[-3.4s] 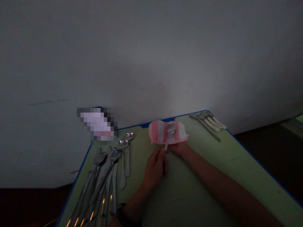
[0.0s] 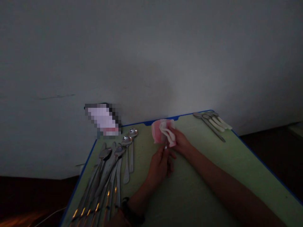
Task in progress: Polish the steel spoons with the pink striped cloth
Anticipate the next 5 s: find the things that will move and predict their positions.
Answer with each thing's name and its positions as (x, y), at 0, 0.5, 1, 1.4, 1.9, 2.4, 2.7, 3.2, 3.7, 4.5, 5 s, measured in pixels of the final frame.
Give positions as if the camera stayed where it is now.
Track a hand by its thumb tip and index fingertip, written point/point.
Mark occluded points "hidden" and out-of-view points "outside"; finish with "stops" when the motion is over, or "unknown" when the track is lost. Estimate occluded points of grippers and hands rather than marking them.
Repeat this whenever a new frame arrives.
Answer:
pink and white striped cloth: (163, 132) (169, 130) (167, 134) (171, 129) (167, 132) (179, 157) (180, 157) (196, 148) (182, 134) (174, 144) (174, 144)
steel spoon with oval bowl: (166, 144) (173, 144) (168, 137) (172, 142) (168, 133) (173, 148) (175, 149) (172, 146) (165, 137) (179, 151) (201, 112)
left hand: (170, 150)/(173, 153) (175, 155)/(179, 161) (169, 150)/(173, 155) (173, 153)/(175, 162) (166, 145)/(169, 151) (161, 144)/(162, 142) (159, 144)/(164, 145) (154, 142)/(159, 145) (146, 141)/(152, 142) (163, 151)/(165, 147) (172, 154)/(175, 149)
right hand: (169, 127)/(165, 130) (171, 125)/(170, 130) (168, 129)/(167, 135) (172, 126)/(171, 125) (168, 129)/(168, 131) (171, 150)/(173, 153) (173, 151)/(176, 154) (187, 144)/(190, 147) (178, 131)/(179, 134) (188, 148)/(185, 153) (202, 115)/(200, 117)

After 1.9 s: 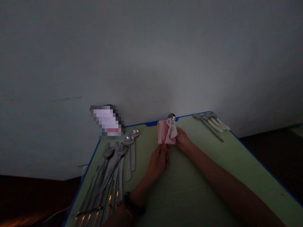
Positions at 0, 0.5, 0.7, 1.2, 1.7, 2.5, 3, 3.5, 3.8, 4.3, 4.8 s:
pink and white striped cloth: (167, 132) (179, 155) (180, 156) (194, 147) (182, 134) (174, 143) stops
steel spoon with oval bowl: (168, 133) (173, 147) (174, 148) (172, 145) (165, 136) (179, 150) (199, 113) (206, 121) stops
left hand: (166, 144)/(169, 150) (162, 143)/(162, 142) (160, 143)/(164, 144) (155, 142)/(160, 144) (148, 140)/(153, 142) (164, 149)/(166, 147) (172, 153)/(175, 148) (171, 154)/(176, 152) stops
right hand: (168, 129)/(168, 131) (171, 149)/(172, 152) (173, 150)/(176, 153) (186, 143)/(189, 146) (178, 131)/(179, 134) (187, 147)/(184, 151) (201, 116)/(199, 118) (207, 123)/(206, 119) (207, 123)/(206, 120) (209, 124)/(206, 122) (207, 125)/(205, 121)

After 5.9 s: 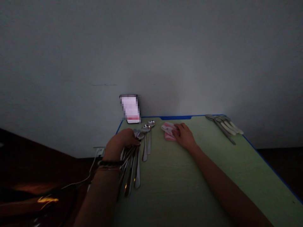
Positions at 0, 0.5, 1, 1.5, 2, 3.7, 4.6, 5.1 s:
pink and white striped cloth: (169, 131) (169, 131) (168, 132) (168, 132) (168, 130) (179, 130) (184, 121) hidden
steel spoon with round bowl: (145, 141) (145, 141) (146, 140) (146, 139) (150, 133) (177, 140) (178, 130) (180, 132)
left hand: (138, 144)/(134, 145) (143, 134)/(138, 135) (150, 133)/(146, 125) (152, 131)/(150, 127) (155, 122)/(154, 126) (180, 134)/(183, 143) (180, 135)/(181, 140) (182, 137)/(184, 143)
right hand: (174, 131)/(174, 126) (174, 132)/(174, 126) (173, 132)/(173, 127) (173, 132)/(173, 127) (169, 135)/(172, 125) (180, 128)/(178, 130) (190, 119)/(185, 117) unknown

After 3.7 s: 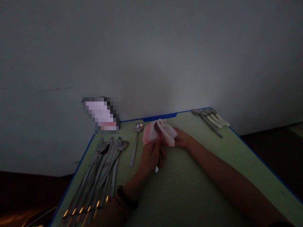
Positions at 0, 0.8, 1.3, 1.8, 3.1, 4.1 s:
pink and white striped cloth: (160, 133) (166, 121) hidden hidden (164, 125) (165, 123)
steel spoon with round bowl: (158, 146) (158, 134) (161, 136) (162, 136) (164, 139) (166, 141)
left hand: (161, 139)/(166, 147) (161, 139)/(164, 145) (163, 141)/(168, 147) (164, 141)/(168, 147) (168, 144)/(170, 148) (170, 147)/(170, 155)
right hand: (162, 130)/(160, 133) (173, 118)/(167, 117) unknown

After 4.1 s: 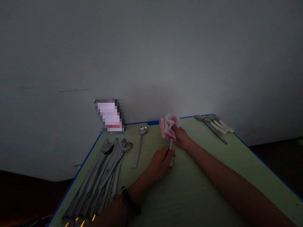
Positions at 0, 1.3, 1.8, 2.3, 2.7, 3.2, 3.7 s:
pink and white striped cloth: (169, 126) (174, 126) (175, 127) (179, 125) (177, 127) stops
steel spoon with round bowl: (171, 143) (169, 139) (167, 137) (171, 139) stops
left hand: (174, 149)/(174, 158) (171, 145)/(171, 158) (169, 144)/(169, 155) (170, 145)/(169, 158) (169, 144)/(169, 154) (173, 146)/(172, 158) (173, 146)/(173, 157)
right hand: (169, 123)/(168, 125) (180, 118)/(171, 119) (181, 117)/(166, 118) (184, 116)/(174, 115) (180, 117)/(168, 118) (180, 117)/(166, 118) (179, 118)/(166, 119)

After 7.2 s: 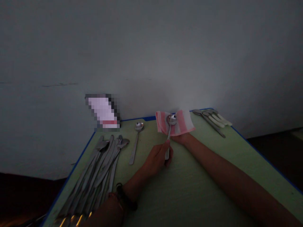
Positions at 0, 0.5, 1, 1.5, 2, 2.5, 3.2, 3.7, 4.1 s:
pink and white striped cloth: (175, 123) (175, 123) (174, 123) (173, 123) (172, 121) (171, 120) (170, 119) (169, 119) (175, 120)
steel spoon with round bowl: (169, 136) (168, 133) (167, 134) (172, 136) (164, 132) (170, 134) stops
left hand: (170, 142)/(172, 158) (170, 143)/(174, 148) (171, 144)/(169, 136) (181, 159)/(184, 148) (158, 138)/(163, 141) (171, 146)/(172, 143) (171, 149)/(168, 158) (173, 148)/(168, 148) (168, 151)/(165, 153)

